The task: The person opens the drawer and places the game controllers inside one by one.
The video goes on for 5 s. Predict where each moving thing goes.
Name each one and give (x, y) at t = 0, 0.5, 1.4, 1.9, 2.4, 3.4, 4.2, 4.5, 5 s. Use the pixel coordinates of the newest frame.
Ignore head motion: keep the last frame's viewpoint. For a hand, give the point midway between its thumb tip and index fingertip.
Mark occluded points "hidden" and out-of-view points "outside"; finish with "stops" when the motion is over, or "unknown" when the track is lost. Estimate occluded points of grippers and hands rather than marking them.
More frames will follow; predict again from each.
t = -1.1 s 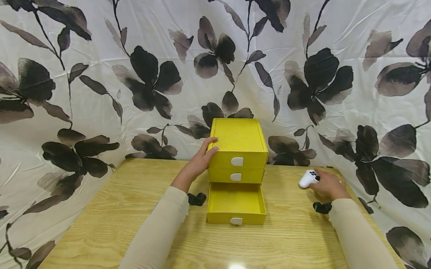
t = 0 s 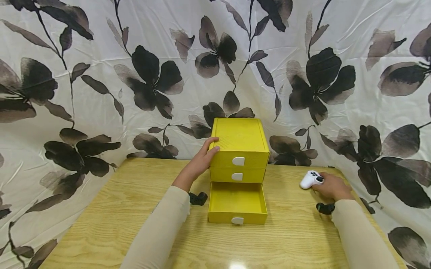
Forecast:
white game controller: (317, 178) (315, 178) (312, 178) (308, 177) (301, 177) (287, 181) (269, 184) (261, 184) (251, 187)
right hand: (308, 179) (305, 179) (301, 178) (296, 176) (289, 176) (275, 180) (258, 184) (249, 184) (239, 186)

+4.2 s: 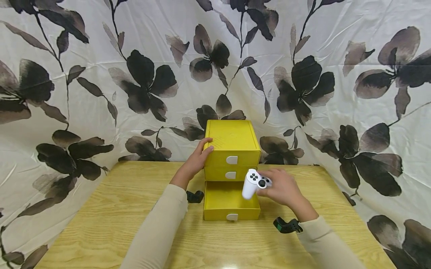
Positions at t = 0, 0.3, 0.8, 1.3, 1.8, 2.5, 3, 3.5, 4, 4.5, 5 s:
white game controller: (261, 181) (254, 181) (244, 184) (234, 185) (225, 189) (225, 193) (225, 195) stops
right hand: (250, 181) (242, 182) (233, 184) (223, 185) (215, 189) (215, 193) (215, 197) (215, 199) (215, 199) (216, 197) (221, 195)

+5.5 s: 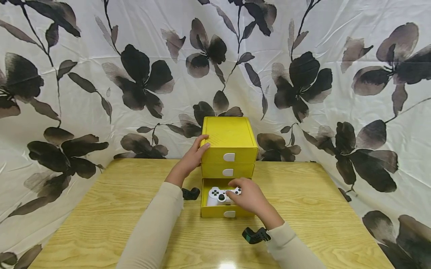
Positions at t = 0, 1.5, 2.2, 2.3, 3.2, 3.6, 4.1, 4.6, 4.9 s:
yellow drawer with white tab: (228, 206) (228, 206) (229, 206) (229, 206) (228, 206) (227, 202) (227, 198) (227, 193) (227, 190)
right hand: (221, 188) (227, 209) (226, 211) (226, 211) (225, 208) (224, 204) (224, 199) (224, 193) (224, 189)

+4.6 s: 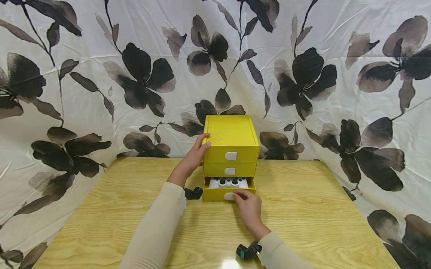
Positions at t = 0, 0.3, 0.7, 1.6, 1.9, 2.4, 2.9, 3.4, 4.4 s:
yellow drawer with white tab: (230, 191) (229, 188) (229, 186) (229, 183) stops
right hand: (227, 192) (226, 188) (226, 184) (225, 180) (225, 180) (226, 179) (225, 179) (225, 179) (231, 178)

